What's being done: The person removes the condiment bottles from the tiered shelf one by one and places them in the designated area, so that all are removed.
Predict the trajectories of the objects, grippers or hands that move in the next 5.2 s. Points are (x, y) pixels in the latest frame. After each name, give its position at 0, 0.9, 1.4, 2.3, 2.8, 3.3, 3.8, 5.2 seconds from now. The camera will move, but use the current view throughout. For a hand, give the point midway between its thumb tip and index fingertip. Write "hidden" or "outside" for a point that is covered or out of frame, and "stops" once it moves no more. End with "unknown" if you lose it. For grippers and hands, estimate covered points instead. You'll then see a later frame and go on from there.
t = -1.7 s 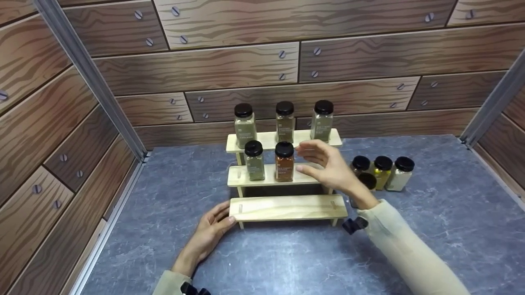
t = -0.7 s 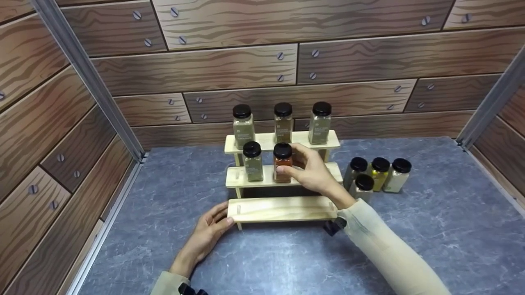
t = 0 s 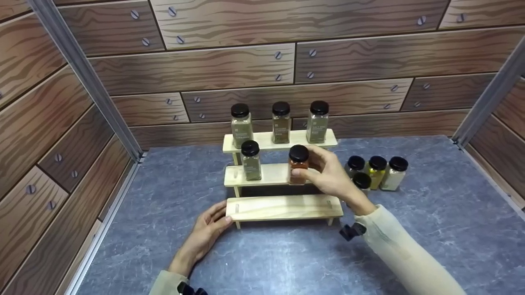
black-capped bottle of red-orange spice: (298, 165) (339, 163) (363, 162) (390, 163) (392, 170) (385, 180) (382, 187) (380, 191)
right hand: (300, 165) (341, 164) (365, 163) (393, 164) (394, 172) (390, 180) (385, 187) (383, 191)

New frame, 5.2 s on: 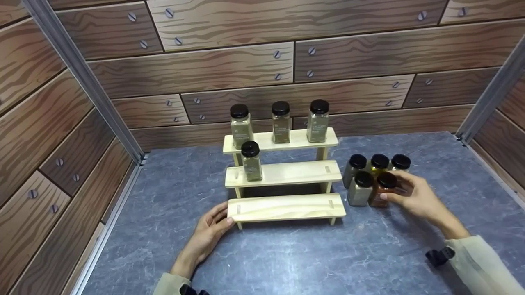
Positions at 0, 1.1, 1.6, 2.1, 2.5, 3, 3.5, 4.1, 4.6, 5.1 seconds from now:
black-capped bottle of green herbs: (252, 161) (252, 161) (252, 161) (252, 161) (252, 161) (252, 161) (254, 161) (273, 158) (300, 160) (326, 159)
right hand: (386, 189) (355, 167) (323, 160) (296, 160) (278, 159) (258, 161) (260, 161) (279, 158) (305, 161) (332, 159)

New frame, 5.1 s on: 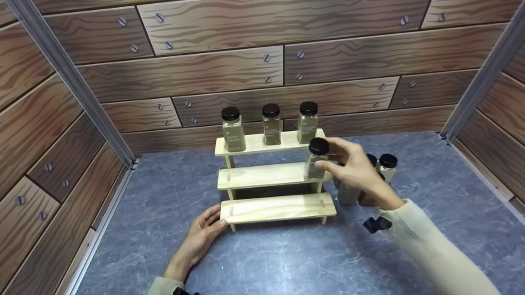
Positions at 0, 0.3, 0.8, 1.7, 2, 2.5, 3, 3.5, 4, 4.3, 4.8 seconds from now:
black-capped bottle of green herbs: (317, 159) (332, 154) (358, 152) (395, 158) (401, 161) (404, 171) (397, 182) (391, 187) stops
right hand: (322, 159) (337, 155) (364, 153) (400, 158) (406, 161) (409, 172) (403, 182) (397, 188) (396, 188) (396, 187) (396, 174)

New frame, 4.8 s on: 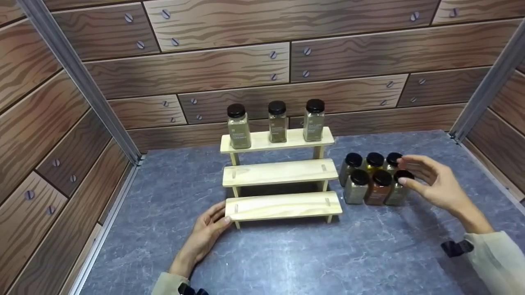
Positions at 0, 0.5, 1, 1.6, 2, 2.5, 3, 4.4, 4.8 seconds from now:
black-capped bottle of pale gray-green seasoning: (313, 120) (313, 120) (313, 120) (313, 120) (313, 120) (313, 121) (317, 127) (347, 160) (355, 167)
right hand: (404, 173) (387, 160) (360, 145) (336, 130) (324, 122) (320, 121) (323, 128) (354, 159) (362, 166)

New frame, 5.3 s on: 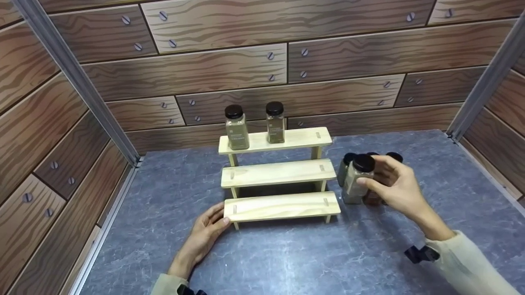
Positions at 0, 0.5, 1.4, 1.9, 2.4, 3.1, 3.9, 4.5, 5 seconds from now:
black-capped bottle of pale gray-green seasoning: (358, 175) (362, 182) (361, 199) (359, 203) (358, 205) (354, 210) stops
right hand: (366, 174) (370, 183) (370, 199) (367, 204) (367, 205) (368, 194) (337, 156) (305, 136) (287, 125)

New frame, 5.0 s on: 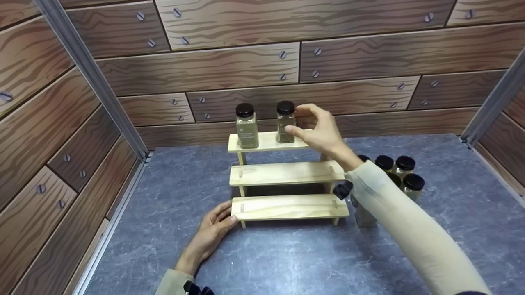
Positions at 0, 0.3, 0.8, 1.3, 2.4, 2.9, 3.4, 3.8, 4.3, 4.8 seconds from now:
black-capped bottle of brown seasoning: (285, 122) (285, 121) (285, 122) (289, 123) (339, 144) (360, 151) (377, 157) (387, 164) (398, 175) (404, 187)
right hand: (297, 125) (293, 123) (292, 121) (296, 123) (345, 145) (366, 152) (384, 157) (394, 164) (405, 176) (412, 186)

